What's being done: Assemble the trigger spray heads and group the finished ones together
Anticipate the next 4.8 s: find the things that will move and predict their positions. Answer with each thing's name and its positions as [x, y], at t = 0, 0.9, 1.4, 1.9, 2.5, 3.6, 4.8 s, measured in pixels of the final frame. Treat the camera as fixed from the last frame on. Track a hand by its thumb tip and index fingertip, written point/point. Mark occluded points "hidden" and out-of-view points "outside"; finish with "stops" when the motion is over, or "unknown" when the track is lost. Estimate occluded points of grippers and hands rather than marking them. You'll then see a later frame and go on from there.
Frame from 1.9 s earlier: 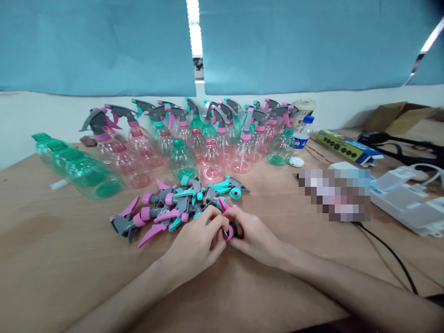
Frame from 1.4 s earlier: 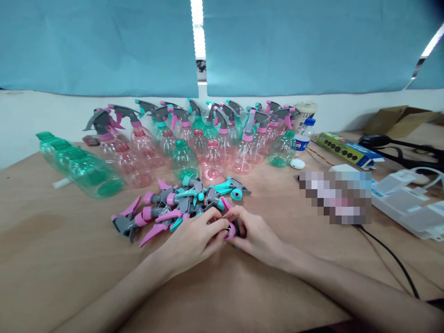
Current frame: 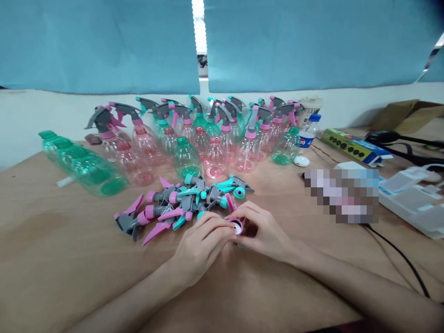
pink and grey spray head: [238, 225] [238, 223] [237, 225] [237, 229] [240, 235] [237, 229] [269, 178]
left hand: [230, 235]/[240, 233] [228, 232]/[236, 230] [225, 230]/[230, 229] [225, 230]/[229, 227] [231, 236]/[236, 241] [221, 229]/[230, 232] [226, 241]/[233, 246]
right hand: [231, 236]/[229, 224] [231, 235]/[229, 223] [231, 235]/[230, 225] [234, 232]/[229, 225] [233, 239]/[231, 235] [231, 238]/[228, 225] [264, 186]/[263, 175]

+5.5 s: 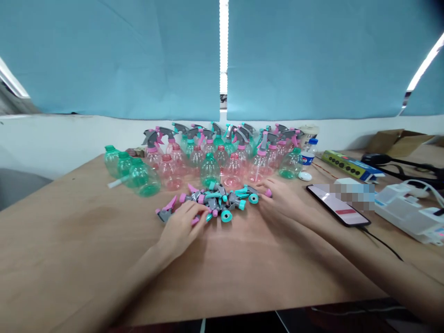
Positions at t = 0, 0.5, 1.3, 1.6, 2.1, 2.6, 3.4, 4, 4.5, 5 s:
pink and grey spray head: [266, 191] [282, 190] stops
pink and grey spray head: [165, 213] [171, 218] [171, 209] [199, 209] [252, 222] [255, 225] [251, 214] [251, 216] stops
left hand: [206, 213]/[208, 215] [178, 219]/[177, 205] [178, 210]/[175, 203] [208, 214]/[205, 195] [263, 234]/[255, 223] [263, 236]/[258, 225] [242, 221]/[250, 217] [245, 224]/[250, 217] [243, 221]/[250, 218] [244, 225]/[250, 223]
right hand: [260, 194]/[256, 191] [205, 227]/[204, 193] [232, 225]/[234, 201] [231, 229]/[228, 195] [276, 213]/[274, 207] [255, 236]/[257, 227] [250, 221]/[246, 211] [251, 222]/[245, 210] [251, 224]/[245, 212] [250, 225]/[245, 215]

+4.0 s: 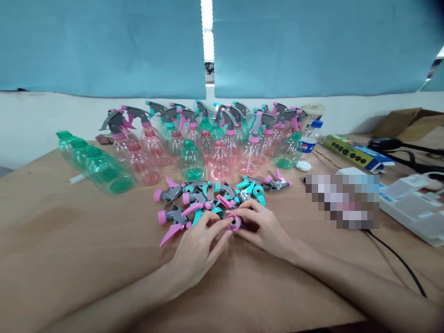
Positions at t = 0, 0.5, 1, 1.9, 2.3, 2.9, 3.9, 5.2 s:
left hand: [226, 232]/[234, 221] [224, 228]/[234, 224] [226, 232]/[233, 229] [221, 230]/[224, 236] [220, 225]/[222, 222] [219, 223]/[226, 224] [228, 231]/[231, 229] [228, 232]/[234, 227]
right hand: [235, 228]/[228, 214] [234, 230]/[228, 216] [234, 231]/[228, 219] [236, 227]/[230, 216] [236, 228]/[230, 216] [235, 230]/[230, 217] [234, 237]/[229, 224] [234, 236]/[229, 224]

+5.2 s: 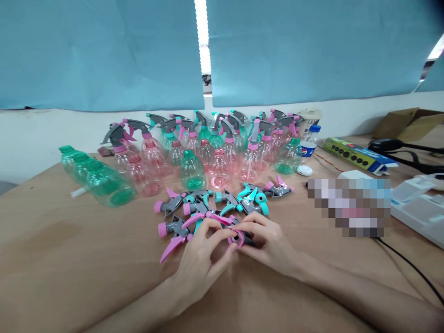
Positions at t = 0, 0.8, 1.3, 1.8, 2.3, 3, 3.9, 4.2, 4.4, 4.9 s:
pink and grey spray head: [279, 190] [279, 190] [279, 190] [279, 190] [279, 190] [279, 190] [279, 190] [272, 182] [253, 186] [233, 202]
pink and grey spray head: [238, 238] [239, 236] [238, 237] [238, 237] [238, 234] [240, 225] [317, 221] [325, 227] [323, 224] [294, 201]
pink and grey spray head: [174, 229] [174, 229] [174, 229] [174, 229] [174, 229] [174, 229] [174, 229] [174, 229] [173, 230] [155, 239]
pink and grey spray head: [170, 204] [170, 204] [170, 204] [170, 204] [170, 204] [170, 204] [170, 204] [170, 204] [170, 204] [158, 201]
left hand: [230, 245]/[237, 238] [234, 254]/[240, 239] [231, 250]/[236, 237] [234, 255]/[239, 246] [235, 259]/[242, 240] [228, 248]/[235, 242] [287, 220]/[291, 211] [302, 202]/[303, 191] [287, 210]/[282, 198] [255, 235]/[258, 222]
right hand: [237, 248]/[232, 235] [239, 243]/[233, 232] [239, 244]/[232, 233] [240, 244]/[232, 234] [240, 243]/[232, 231] [239, 239]/[235, 223] [318, 232]/[315, 219] [325, 238]/[324, 226] [323, 234]/[324, 224] [301, 208]/[290, 199]

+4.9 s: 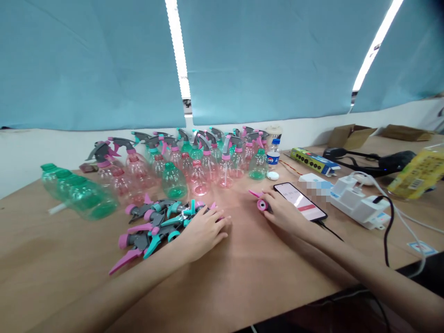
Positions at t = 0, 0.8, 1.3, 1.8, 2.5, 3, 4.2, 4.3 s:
pink and grey spray head: [210, 207] [203, 206] [198, 205] stops
teal and grey spray head: hidden [180, 234] [175, 239] [147, 223] [200, 227] [219, 223] [220, 227] [220, 226]
teal and grey spray head: hidden [198, 227] [193, 231] [183, 233] [166, 240] stops
left hand: [228, 234]/[231, 223] [178, 249]/[183, 235] [178, 245]/[178, 233] [153, 227]/[152, 213] [205, 235]/[202, 224] [217, 231]/[215, 229] [214, 236]/[221, 228] [214, 236]/[220, 226]
right hand: [267, 208]/[259, 202] [210, 233]/[208, 216] [189, 244]/[189, 220] [177, 250]/[181, 212] [206, 242]/[202, 220] [221, 230]/[213, 218] [222, 232]/[216, 225] [221, 232]/[216, 225]

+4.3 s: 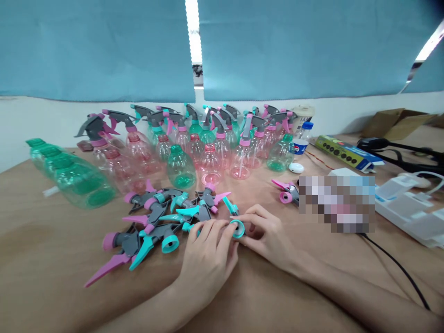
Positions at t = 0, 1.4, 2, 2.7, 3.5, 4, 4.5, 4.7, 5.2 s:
teal and grey spray head: [237, 228] [234, 231] [235, 232] [238, 227] [238, 230] [237, 232] [237, 234] stops
left hand: [230, 239]/[237, 228] [237, 249]/[239, 233] [230, 239]/[235, 239] [229, 234]/[234, 238] [227, 235]/[235, 240] [230, 243]/[243, 239] [227, 240]/[234, 241] [229, 238]/[235, 237] [230, 239]/[233, 242]
right hand: [238, 234]/[232, 225] [234, 241]/[230, 231] [235, 240]/[229, 232] [239, 234]/[230, 221] [238, 242]/[231, 226] [238, 244]/[233, 231] [237, 250]/[232, 231] [238, 248]/[231, 232] [238, 246]/[231, 232]

